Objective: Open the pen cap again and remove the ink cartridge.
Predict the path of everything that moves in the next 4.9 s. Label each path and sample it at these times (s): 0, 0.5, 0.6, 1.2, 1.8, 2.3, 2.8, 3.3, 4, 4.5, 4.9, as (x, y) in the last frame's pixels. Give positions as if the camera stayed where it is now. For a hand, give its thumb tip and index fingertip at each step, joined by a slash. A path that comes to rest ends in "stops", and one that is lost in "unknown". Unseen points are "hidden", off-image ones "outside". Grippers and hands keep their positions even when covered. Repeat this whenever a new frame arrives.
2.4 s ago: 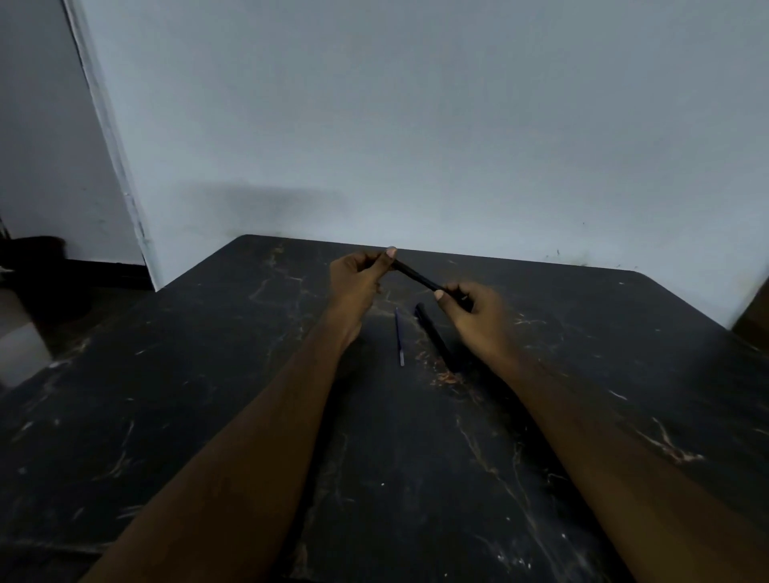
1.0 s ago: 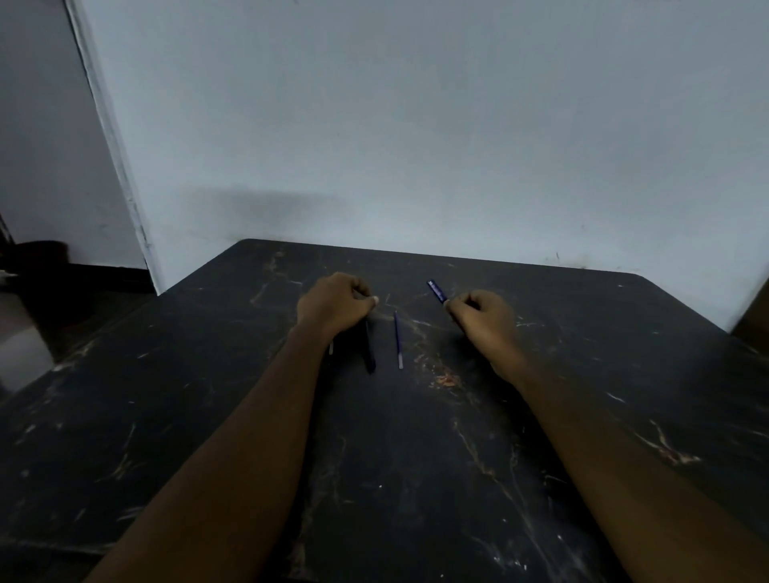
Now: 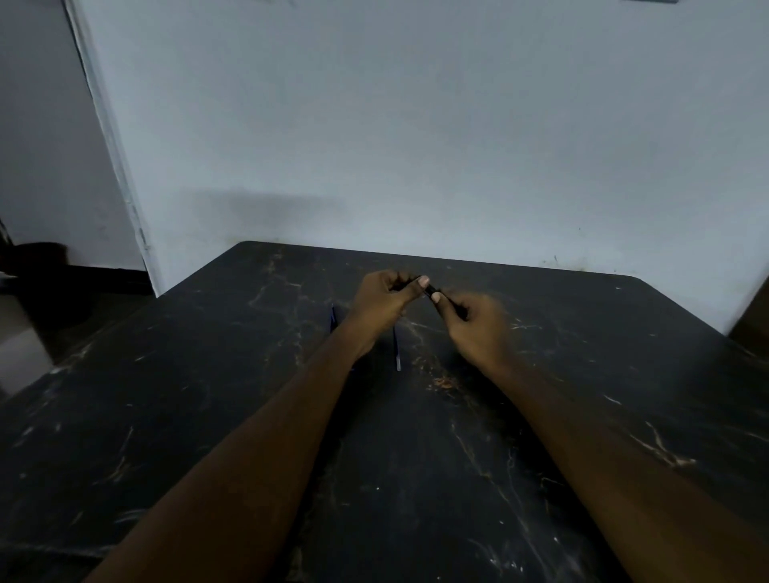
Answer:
dark blue pen cap: (423, 285) (420, 281) (409, 273) (364, 300) (365, 321) stops
pen grip section with blue tip: hidden hidden (430, 288) (438, 294) (438, 291) (436, 273) (430, 277) (426, 279) stops
left hand: (423, 278)/(418, 292) (420, 273)/(420, 284) (412, 264)/(412, 278) (374, 286)/(368, 289) (379, 301)/(368, 303) (414, 271)/(412, 270) (425, 266)/(435, 267) (425, 264)/(429, 273) (420, 267)/(408, 258) (419, 263)/(406, 258) (419, 270)/(405, 260)
right hand: (436, 294)/(438, 316) (434, 293)/(431, 305) (433, 296)/(442, 320) (436, 298)/(441, 316) (446, 303)/(448, 316) (452, 286)/(442, 300) (446, 288)/(430, 302) (437, 295)/(442, 316) (434, 294)/(430, 311) stops

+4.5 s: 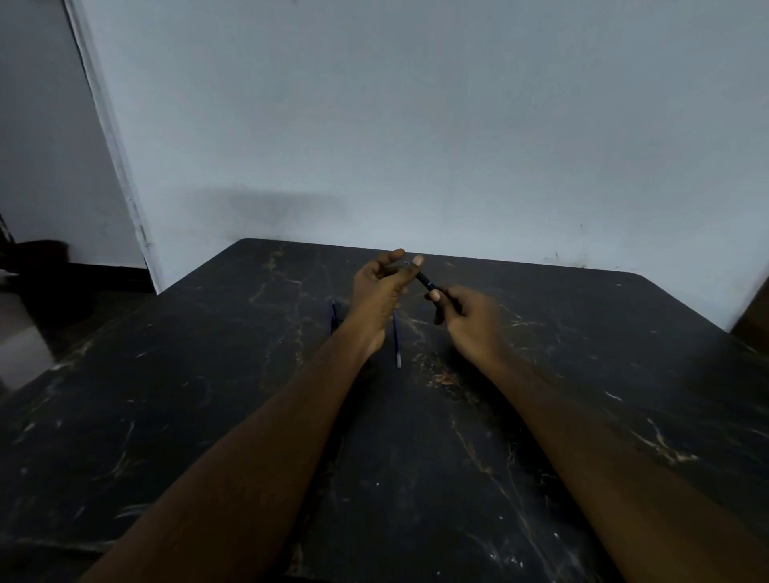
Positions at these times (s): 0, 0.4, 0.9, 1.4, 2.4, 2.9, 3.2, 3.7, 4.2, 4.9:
pen grip section with blue tip: (419, 275) (421, 275) (421, 274) (421, 273) (394, 260) (358, 293) hidden hidden hidden (352, 318)
blue ink cartridge: hidden hidden hidden hidden (422, 281) (426, 281) (427, 281) (427, 281) (425, 283) (359, 275)
left hand: (419, 259)/(407, 254) (419, 267)/(405, 257) (420, 264)/(408, 252) (419, 264)/(407, 248) (388, 250)/(387, 259) (364, 273)/(355, 280) (371, 295)/(358, 296) (372, 295)/(358, 306) (412, 275)/(410, 280) (336, 245)/(342, 255)
right hand: (434, 291)/(431, 307) (435, 291)/(430, 307) (436, 290)/(431, 305) (436, 289)/(429, 302) (433, 293)/(426, 278) (436, 291)/(431, 283) (437, 290)/(428, 283) (437, 289)/(430, 283) (434, 292)/(425, 285) (433, 296)/(430, 296)

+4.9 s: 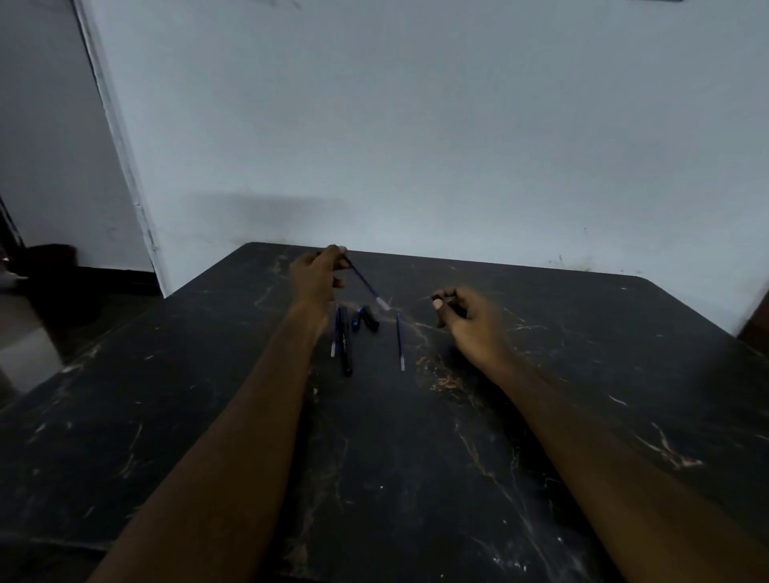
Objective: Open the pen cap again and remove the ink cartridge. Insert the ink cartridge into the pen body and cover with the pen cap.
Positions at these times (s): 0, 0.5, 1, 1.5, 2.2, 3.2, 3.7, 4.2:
blue ink cartridge: (400, 343) (400, 343) (400, 343) (400, 343) (398, 331) (399, 267) (423, 283) (433, 292)
blue ink cartridge: (363, 279) (328, 327) (325, 337) (327, 334) (330, 327) stops
left hand: (340, 250)/(346, 259) (336, 292)/(327, 302) (341, 298)/(329, 304) (379, 293)/(366, 304) (413, 310)/(395, 321) (391, 260)/(396, 257) (417, 272)/(423, 273) (420, 269)/(421, 281)

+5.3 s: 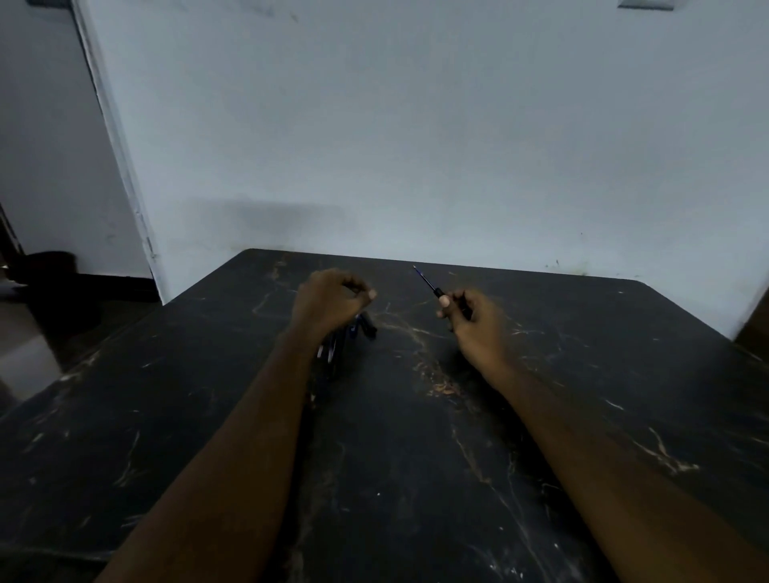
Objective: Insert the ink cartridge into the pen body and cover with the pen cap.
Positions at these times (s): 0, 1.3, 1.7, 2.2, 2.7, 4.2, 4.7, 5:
pen grip section with blue tip: (354, 327) (364, 289) (389, 274) (384, 270) (396, 277) (421, 285) stops
left hand: (375, 291)/(370, 291) (374, 280)/(366, 304) (381, 262)/(393, 262) (376, 257)/(390, 270) (389, 262)/(398, 274) (420, 274)/(416, 285) stops
right hand: (444, 296)/(442, 305) (444, 296)/(441, 309) (439, 299)/(438, 307) (435, 304)/(436, 310) (432, 308)/(437, 308) (437, 303)/(441, 300) stops

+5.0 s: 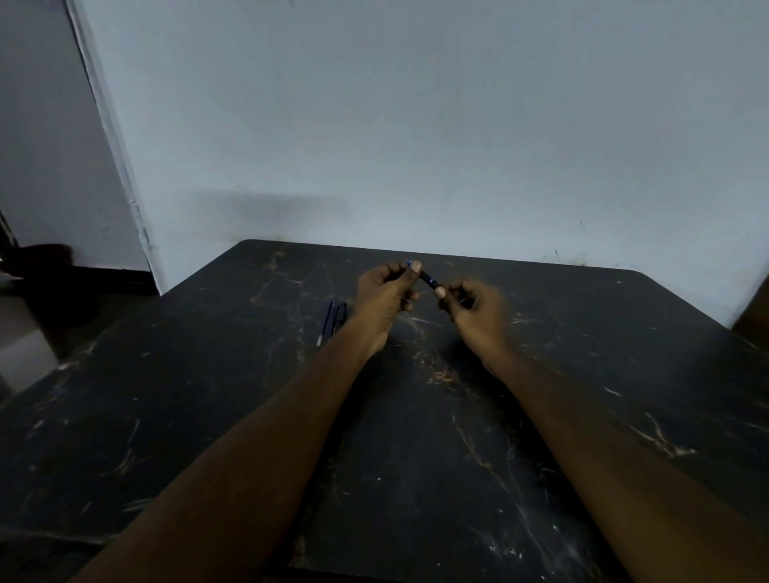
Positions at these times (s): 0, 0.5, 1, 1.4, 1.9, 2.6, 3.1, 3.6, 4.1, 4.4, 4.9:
dark blue pen cap: (376, 316) (376, 316) (376, 316) (376, 316) (376, 316) (376, 316) (376, 316) (376, 316) (386, 292) (392, 277) (390, 257)
left hand: (419, 267)/(419, 271) (420, 263)/(415, 275) (420, 262)/(415, 270) (416, 274)/(420, 265) (420, 270)/(423, 280) (420, 265)/(429, 270) (419, 263)/(428, 269) (394, 248)/(391, 276) (396, 308)/(378, 303) (397, 270)/(388, 281) (390, 247)/(392, 258)
right hand: (438, 290)/(438, 294) (437, 292)/(438, 292) (438, 292)/(440, 290) (438, 291)/(439, 293) (440, 293)/(437, 303) (437, 297)/(438, 313) (441, 294)/(441, 306) (445, 285)/(445, 297) (446, 283)/(447, 297) (446, 285)/(446, 296) (438, 293)/(442, 293)

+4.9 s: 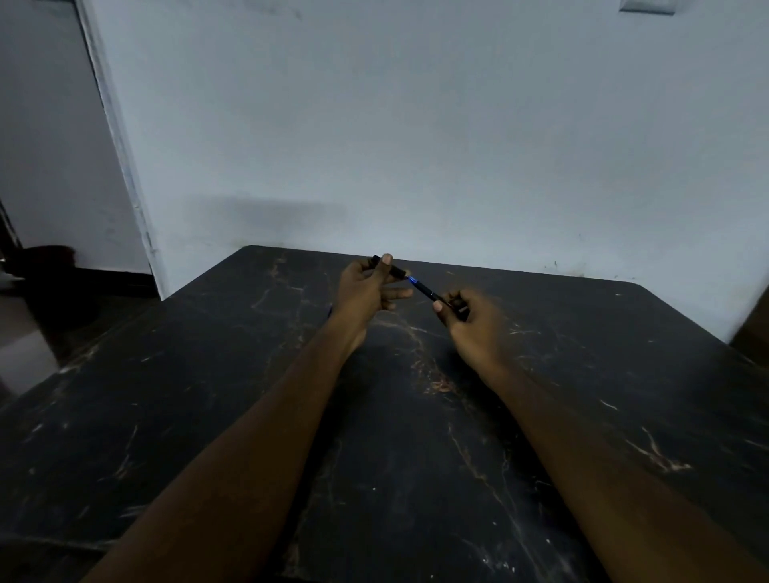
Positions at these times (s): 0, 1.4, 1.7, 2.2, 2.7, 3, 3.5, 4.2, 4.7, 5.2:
dark capped pen: (340, 327) (340, 327) (340, 327) (340, 327) (340, 327) (339, 348) (366, 343) (417, 350) (420, 342) (436, 340)
dark pen body: (451, 308) (452, 311) (453, 313) (453, 312) (450, 311) (450, 313) (450, 313) (448, 340) (436, 341) (450, 344)
dark blue pen cap: (389, 267) (411, 289) (413, 287) (415, 286) (411, 290) (411, 293) (412, 294) (427, 320) (422, 318) (435, 320)
blue ink cartridge: (325, 331) (325, 331) (325, 331) (325, 331) (325, 331) (325, 331) (325, 331) (325, 331) (321, 340) (390, 347)
blue ink cartridge: (333, 329) (333, 329) (333, 329) (333, 329) (333, 329) (333, 329) (333, 329) (333, 329) (330, 341) (393, 350)
left hand: (390, 256)/(392, 268) (411, 288)/(411, 278) (413, 287)/(411, 278) (415, 286)/(414, 273) (361, 278)/(357, 280) (356, 312)/(351, 309) (365, 318)/(373, 306) (413, 324)/(408, 317) (348, 317)/(331, 305) (393, 321)/(392, 316)
right hand: (437, 303)/(440, 303) (437, 307)/(436, 313) (437, 308)/(438, 316) (440, 306)/(439, 316) (432, 306)/(438, 306) (432, 309)/(439, 307) (434, 310)/(440, 309) (441, 322)/(448, 329) (410, 333)/(428, 317) (427, 331)/(444, 321)

